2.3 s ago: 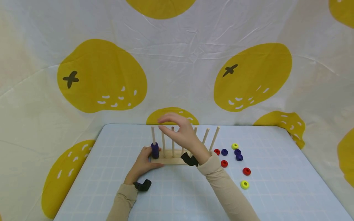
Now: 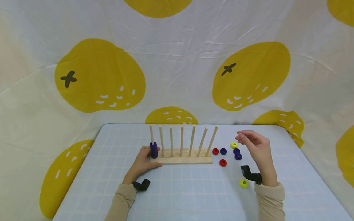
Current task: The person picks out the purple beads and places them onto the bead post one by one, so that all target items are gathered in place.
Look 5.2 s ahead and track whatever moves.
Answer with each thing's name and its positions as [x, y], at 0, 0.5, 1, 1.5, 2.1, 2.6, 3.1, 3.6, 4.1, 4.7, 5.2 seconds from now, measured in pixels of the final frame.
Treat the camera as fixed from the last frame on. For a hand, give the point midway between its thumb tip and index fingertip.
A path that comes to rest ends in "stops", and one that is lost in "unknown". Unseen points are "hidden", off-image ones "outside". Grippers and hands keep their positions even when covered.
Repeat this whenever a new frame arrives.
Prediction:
purple bead: [238, 157] [238, 157] [238, 157] [237, 157] [237, 157] [237, 156] [239, 148] [240, 140] [242, 135] [238, 134] [231, 135]
right hand: [240, 135] [245, 139] [241, 153] [240, 158] [240, 159] [241, 156] [241, 149] [242, 139] [244, 136] [240, 135] [232, 136]

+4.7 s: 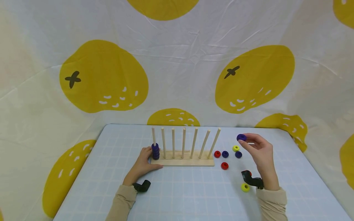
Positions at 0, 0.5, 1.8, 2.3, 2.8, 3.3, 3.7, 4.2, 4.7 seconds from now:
purple bead: [242, 138] [234, 138] [213, 127] [204, 121] [193, 115] [183, 109] [172, 108] [158, 110] [152, 119]
right hand: [243, 138] [235, 139] [213, 130] [204, 124] [192, 117] [182, 111] [171, 109] [157, 111] [150, 121]

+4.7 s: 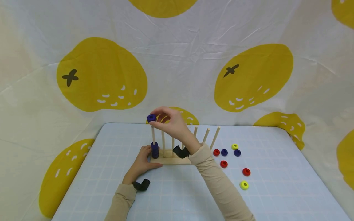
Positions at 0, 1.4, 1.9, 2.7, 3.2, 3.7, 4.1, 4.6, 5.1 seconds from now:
purple bead: [152, 118] [154, 142] stops
right hand: [149, 120] [150, 125] [154, 124] [178, 134] [203, 138] [230, 132] [230, 137] [227, 145] [224, 151]

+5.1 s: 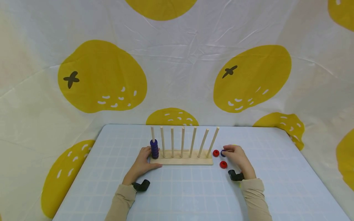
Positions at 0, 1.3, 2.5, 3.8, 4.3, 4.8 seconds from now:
purple bead: [223, 153] [223, 153] [225, 146] [224, 138] [222, 135] [217, 128]
right hand: [224, 151] [223, 155] [225, 146] [223, 138] [222, 135] [217, 129]

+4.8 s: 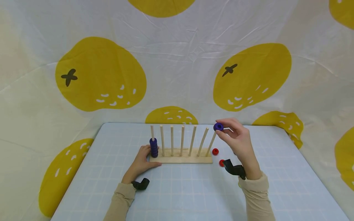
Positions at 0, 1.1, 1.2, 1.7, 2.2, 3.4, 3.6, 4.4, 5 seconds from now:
purple bead: [218, 127] [201, 115] [200, 114] [188, 108] [174, 107] [155, 116] [154, 118] [152, 124] [153, 138]
right hand: [217, 128] [199, 116] [197, 115] [186, 110] [171, 107] [151, 117] [150, 118] [149, 124] [149, 124]

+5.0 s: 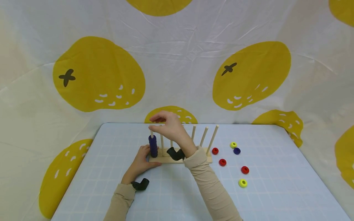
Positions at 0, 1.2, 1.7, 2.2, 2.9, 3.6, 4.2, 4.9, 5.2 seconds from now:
right hand: [148, 124] [162, 129] [181, 136] [205, 139] [229, 135] [240, 137] [240, 147] [239, 152] [239, 152]

